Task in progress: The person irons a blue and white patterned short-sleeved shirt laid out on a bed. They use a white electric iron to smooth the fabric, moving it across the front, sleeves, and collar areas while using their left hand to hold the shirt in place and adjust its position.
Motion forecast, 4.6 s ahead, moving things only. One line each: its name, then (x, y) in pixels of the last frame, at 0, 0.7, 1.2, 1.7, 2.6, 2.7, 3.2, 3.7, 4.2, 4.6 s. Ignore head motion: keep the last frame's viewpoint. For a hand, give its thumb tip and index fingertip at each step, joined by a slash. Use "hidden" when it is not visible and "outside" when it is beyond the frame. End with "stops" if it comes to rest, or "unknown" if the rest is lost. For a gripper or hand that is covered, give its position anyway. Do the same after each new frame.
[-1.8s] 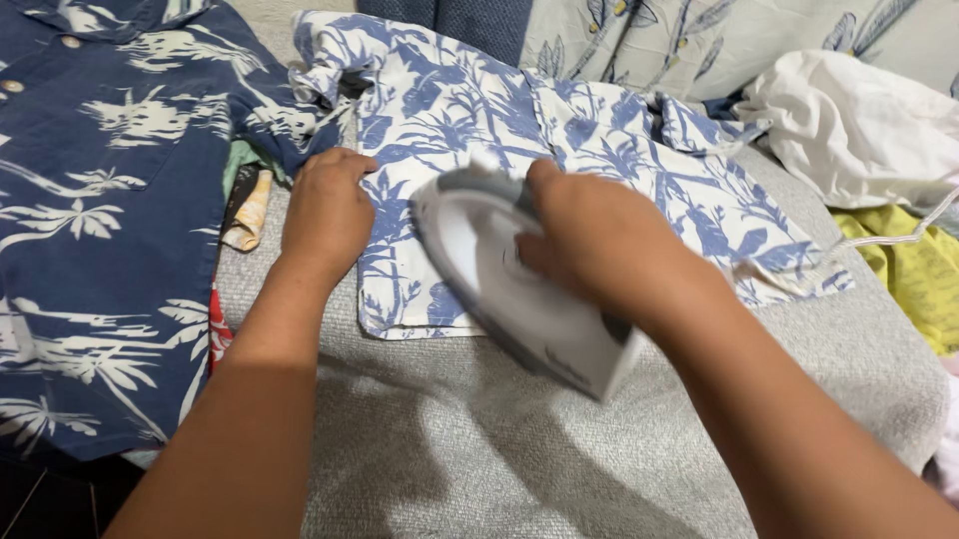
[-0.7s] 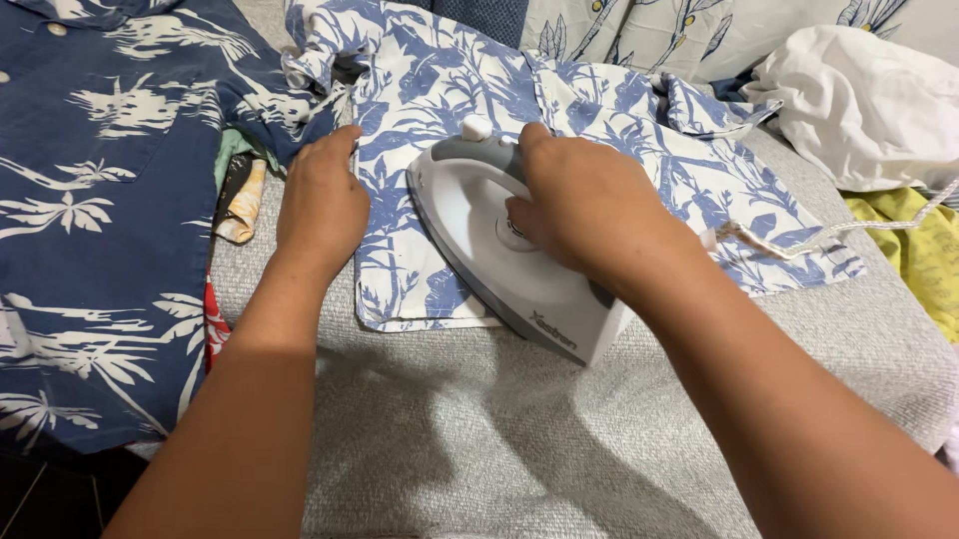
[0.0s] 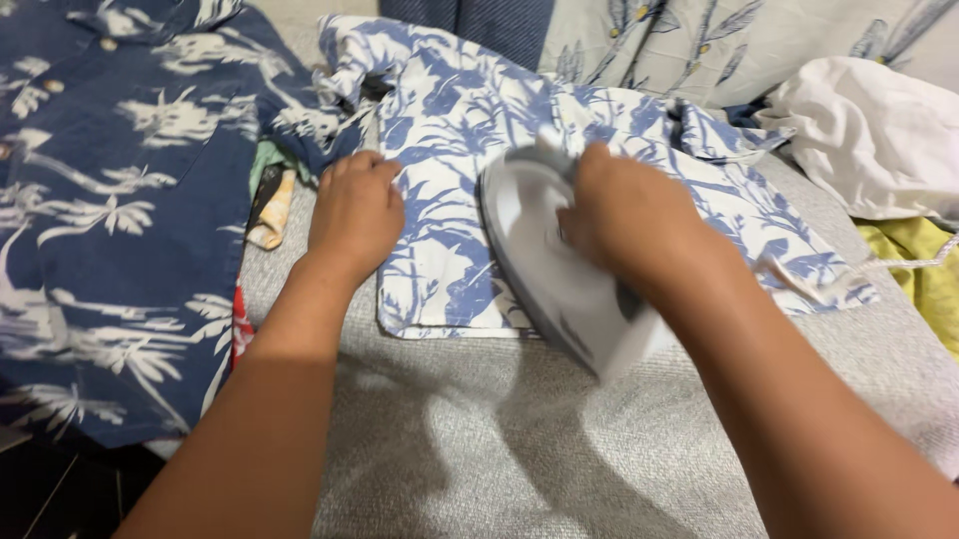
white and gray electric iron: (569, 255) (549, 183) (543, 205) (529, 212) (537, 261) (539, 231) (557, 292) (543, 244) (544, 235) (547, 186)
left hand: (395, 188)/(399, 164) (472, 238)/(450, 198) (452, 238)/(437, 201) (372, 258)/(389, 214) (373, 244)/(379, 203) (375, 249)/(382, 204) (394, 228)/(399, 198) (387, 233)/(397, 209) stops
right hand: (569, 219)/(599, 178) (548, 149)/(559, 134) (553, 176)/(567, 156) (529, 182)/(549, 150) (536, 228)/(566, 198) (527, 200)/(555, 164) (550, 253)/(578, 227) (535, 214)/(557, 180) (536, 208)/(564, 170) (531, 156)/(553, 129)

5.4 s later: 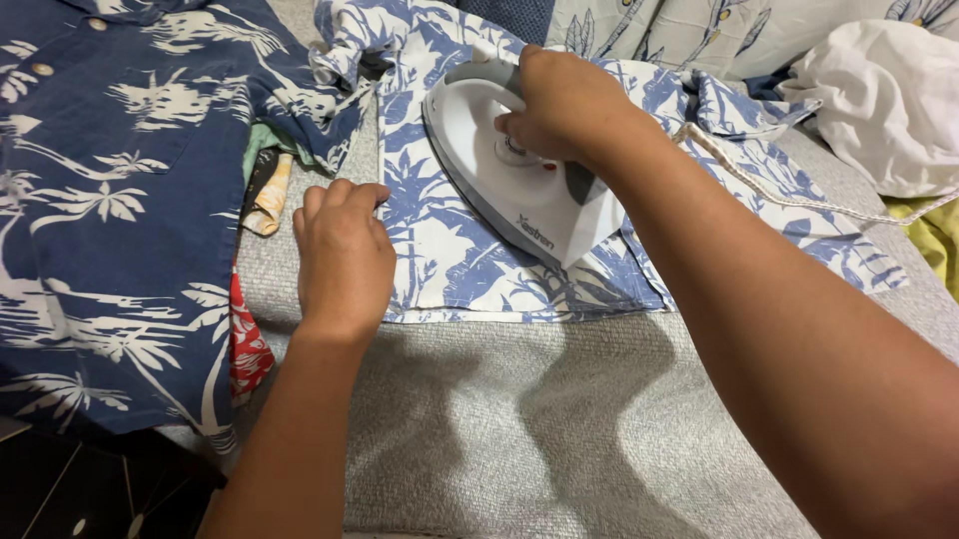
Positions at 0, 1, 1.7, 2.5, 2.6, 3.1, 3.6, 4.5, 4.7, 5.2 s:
white and gray electric iron: (518, 165) (553, 249) (566, 168) (647, 268) (723, 208) (871, 234) (751, 159) (780, 208) (745, 169) (821, 218)
left hand: (372, 222)/(385, 195) (366, 220)/(367, 161) (435, 211)/(418, 147) (399, 146)/(417, 149) (426, 146)/(432, 149) (664, 218)/(656, 181) (637, 179)/(623, 143) (648, 212)/(611, 160) (661, 242)/(642, 194) (710, 296)/(689, 248)
right hand: (504, 129)/(532, 88) (546, 211)/(577, 165) (568, 136)/(577, 113) (647, 221)/(672, 189) (737, 164)/(769, 129) (858, 200)/(898, 161) (738, 130)/(772, 99) (778, 173)/(810, 147) (744, 133)/(773, 107) (822, 176)/(860, 147)

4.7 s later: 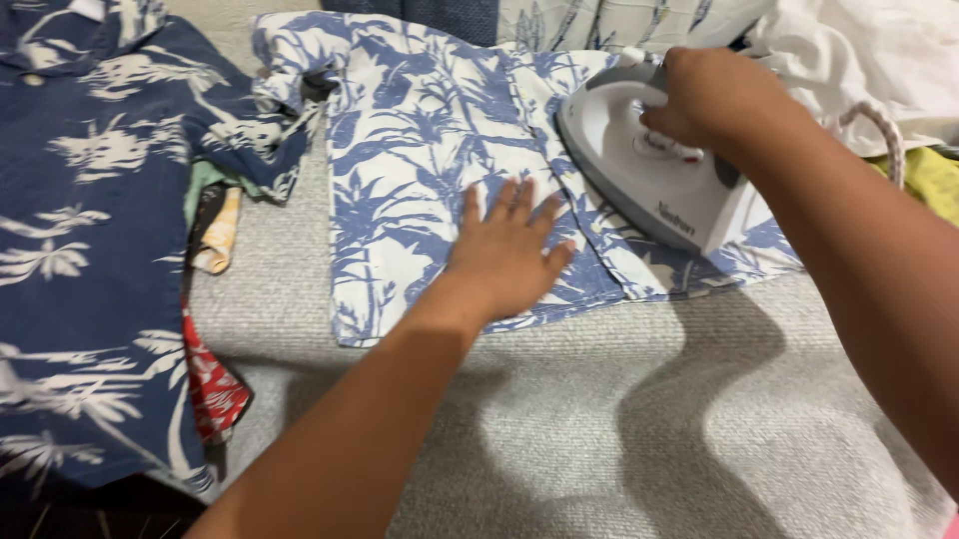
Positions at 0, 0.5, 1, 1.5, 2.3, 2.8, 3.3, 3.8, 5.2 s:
white and gray electric iron: (659, 156) (737, 199) (806, 188) (719, 238) (763, 162) (742, 220) (666, 145) (759, 245) (761, 233)
left hand: (569, 244)/(553, 195) (614, 297)/(599, 247) (612, 311)/(622, 251) (628, 307)/(620, 300) (571, 229)/(568, 220) (569, 206)/(544, 161) (562, 196)/(538, 156) unknown
right hand: (652, 120)/(679, 89) (730, 157)/(767, 123) (792, 156)/(841, 128) (702, 202)/(736, 174) (756, 133)/(789, 99) (729, 180)/(761, 163) (654, 117)/(680, 82) (751, 206)/(782, 177) (763, 205)/(792, 179)

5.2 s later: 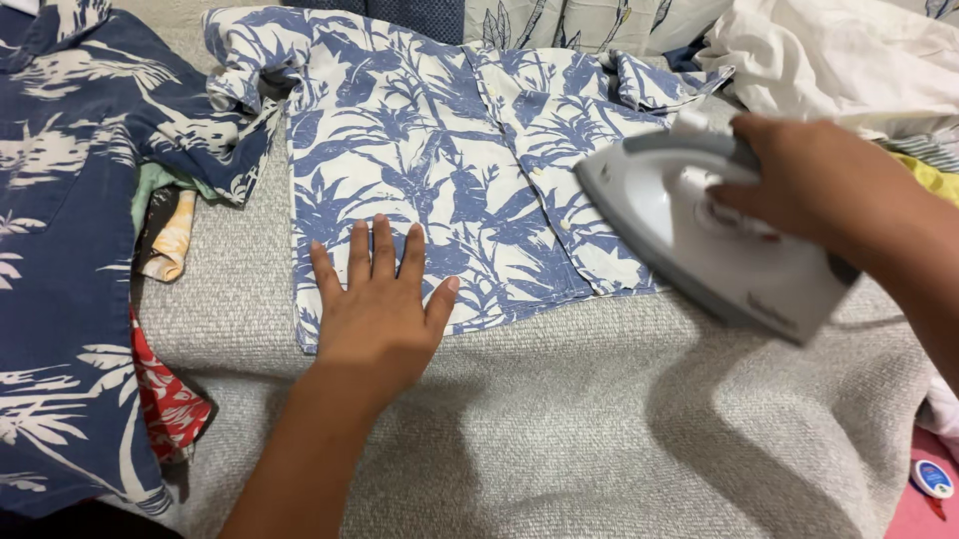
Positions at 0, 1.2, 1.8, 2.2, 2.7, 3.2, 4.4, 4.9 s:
white and gray electric iron: (719, 228) (678, 176) (736, 263) (675, 179) (704, 232) (663, 178) (663, 151) (762, 161)
left hand: (450, 280)/(414, 222) (464, 282)/(425, 220) (463, 297)/(422, 232) (465, 293)/(425, 230) (467, 293)/(427, 229) (466, 285)/(427, 226) (544, 287)/(506, 228) (652, 277)/(612, 216)
right hand: (720, 199)/(747, 175) (677, 148)/(692, 109) (724, 229)/(745, 198) (674, 151)/(689, 115) (709, 204)/(724, 165) (665, 150)/(680, 111) (667, 123)/(678, 87) (768, 134)/(780, 104)

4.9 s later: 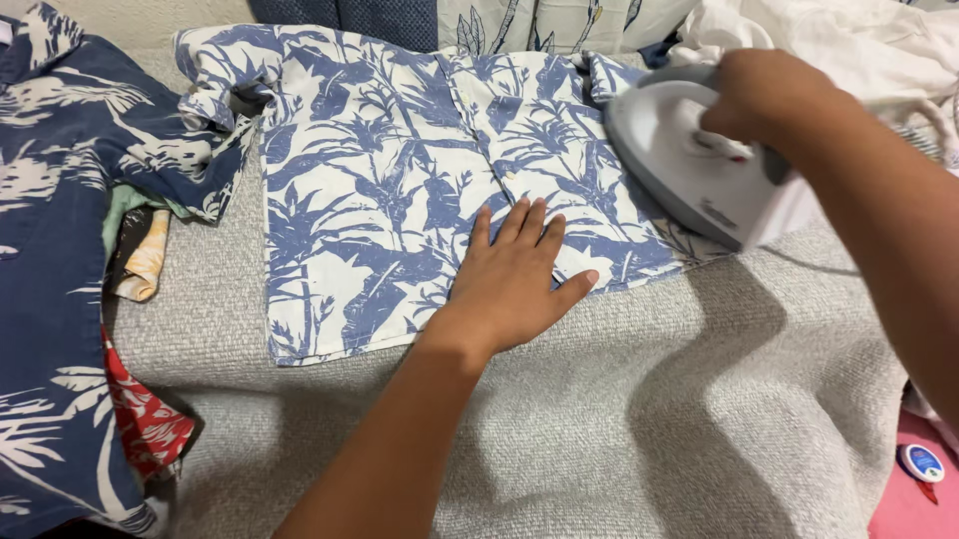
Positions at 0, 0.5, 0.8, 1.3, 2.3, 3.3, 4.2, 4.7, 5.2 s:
white and gray electric iron: (707, 156) (726, 220) (714, 278) (741, 192) (593, 171) (755, 210) (771, 104) (769, 83) (769, 83)
white shirt with blue leaf print: (494, 171) (494, 171) (494, 171) (494, 171) (494, 171) (494, 171) (507, 156) (509, 157) (493, 159)
left hand: (590, 277)/(555, 219) (590, 281)/(547, 218) (581, 280)/(544, 216) (578, 291)/(562, 239) (558, 291)/(546, 313) (570, 298)/(564, 286) (574, 263)/(576, 239) (463, 260)/(484, 214) (383, 246)/(405, 217)
right hand: (709, 129)/(721, 99) (711, 205)/(730, 175) (699, 249)/(725, 213) (734, 166)/(758, 133) (594, 142)/(606, 104) (760, 184)/(786, 154) (758, 75)/(784, 58) (737, 187)/(780, 198) (777, 178)/(794, 191)

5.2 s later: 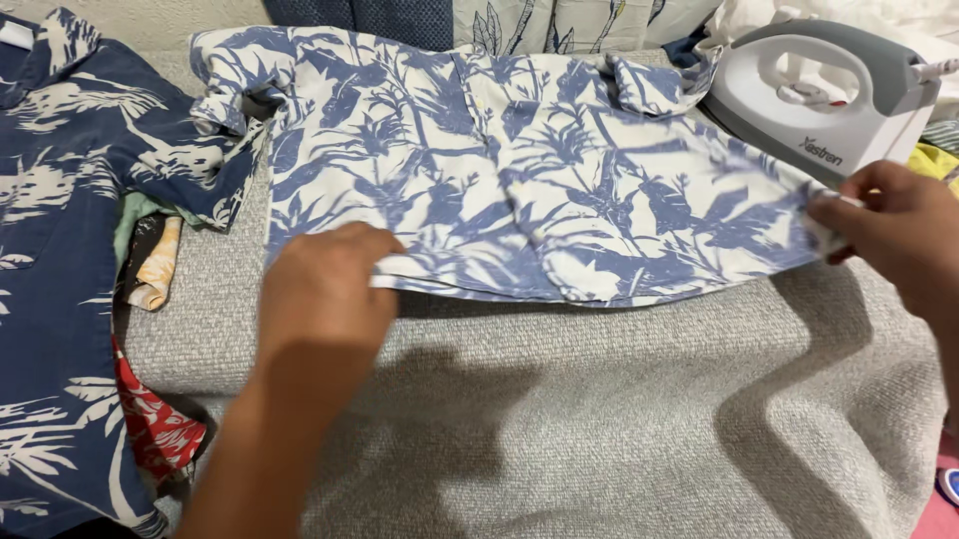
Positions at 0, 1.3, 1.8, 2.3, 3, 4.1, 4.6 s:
white and gray electric iron: (817, 102) (817, 102) (817, 102) (817, 102) (817, 102) (790, 217) (604, 135)
white shirt with blue leaf print: (502, 172) (484, 207) (482, 220) (480, 212) stops
left hand: (374, 284)/(398, 251) (258, 94)/(162, 82) (234, 115)/(247, 119) (457, 127)/(447, 100) (511, 181)/(461, 139) (474, 184)/(459, 152) (460, 188)/(457, 147)
right hand: (819, 197)/(837, 211) (681, 81)/(672, 94) (673, 74)/(652, 91) (577, 127)/(581, 101) (717, 104)/(738, 95) (800, 166)/(823, 137) (593, 101)/(626, 75)

